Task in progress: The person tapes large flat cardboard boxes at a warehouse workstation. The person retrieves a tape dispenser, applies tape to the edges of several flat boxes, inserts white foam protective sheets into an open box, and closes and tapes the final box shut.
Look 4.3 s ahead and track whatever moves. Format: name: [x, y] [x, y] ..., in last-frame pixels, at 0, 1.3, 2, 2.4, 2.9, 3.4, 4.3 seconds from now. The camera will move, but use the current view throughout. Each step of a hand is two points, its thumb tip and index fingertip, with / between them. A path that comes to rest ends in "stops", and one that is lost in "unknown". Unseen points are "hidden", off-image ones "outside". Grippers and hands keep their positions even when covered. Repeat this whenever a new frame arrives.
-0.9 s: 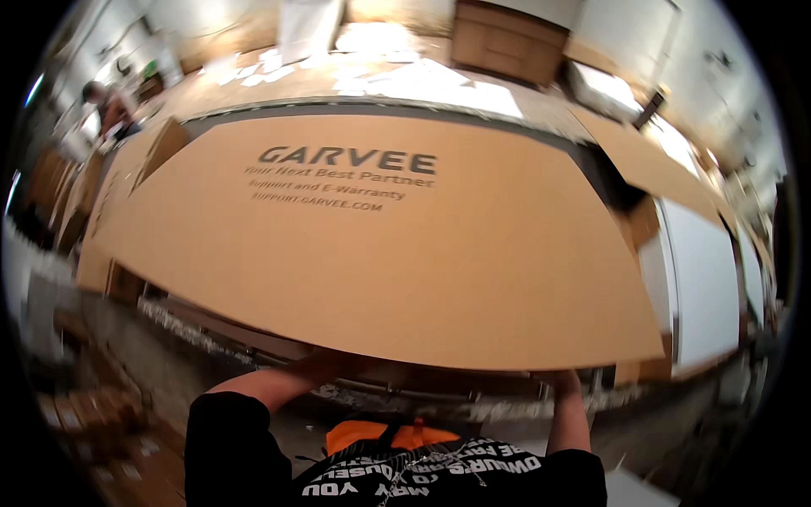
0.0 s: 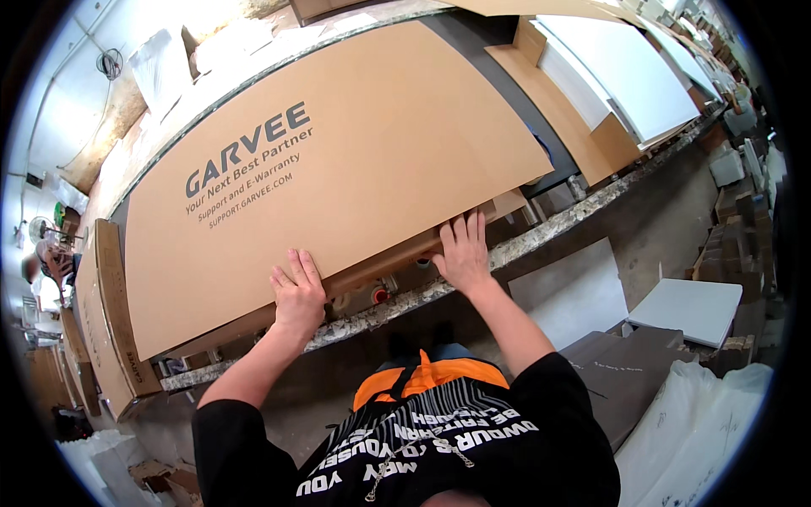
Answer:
large GARVEE cardboard box: [323, 177] [367, 160] [337, 154] [311, 175] [293, 194] [297, 196] [227, 239]
blue and orange tape dispenser: hidden [511, 129] [525, 178] [603, 176] [425, 201] [434, 287] [262, 244]
left hand: [308, 291]/[301, 255] [300, 86]/[291, 74] [364, 281]/[387, 232] [363, 266]/[389, 218] [364, 268]/[393, 225] [353, 270]/[383, 227] [262, 320]/[262, 290]
right hand: [433, 250]/[446, 222] [412, 237]/[414, 241] [534, 188]/[545, 186] [603, 198]/[601, 170] [404, 197]/[416, 184] [418, 281]/[425, 270] [248, 249]/[252, 217]

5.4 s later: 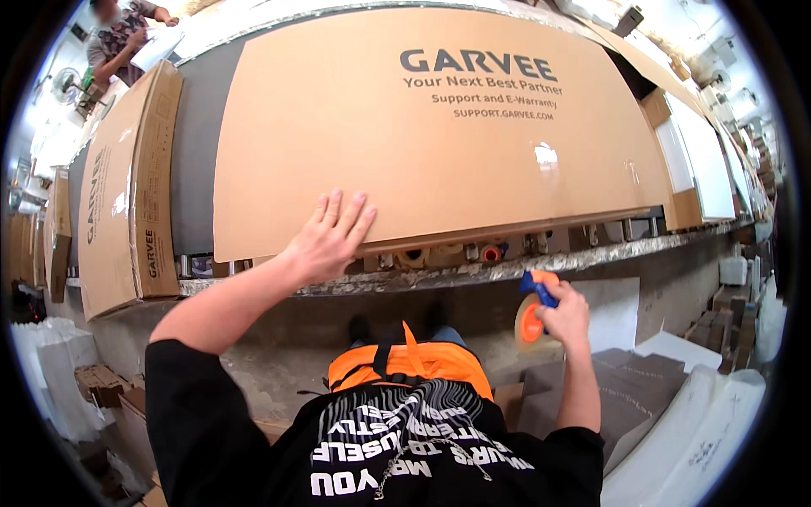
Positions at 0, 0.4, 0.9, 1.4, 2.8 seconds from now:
large GARVEE cardboard box: [444, 133] [417, 137] [396, 141] [416, 142] [428, 147]
blue and orange tape dispenser: [535, 308] [405, 165] [385, 282] [419, 295] [506, 246]
left hand: [350, 256]/[371, 207] [364, 257]/[368, 211] [359, 252]/[331, 196] [380, 248]/[361, 192] [249, 260]/[247, 263]
right hand: [537, 309]/[543, 283] [410, 157]/[417, 133] [370, 260]/[388, 243] [406, 315]/[402, 290] [545, 261]/[505, 247]

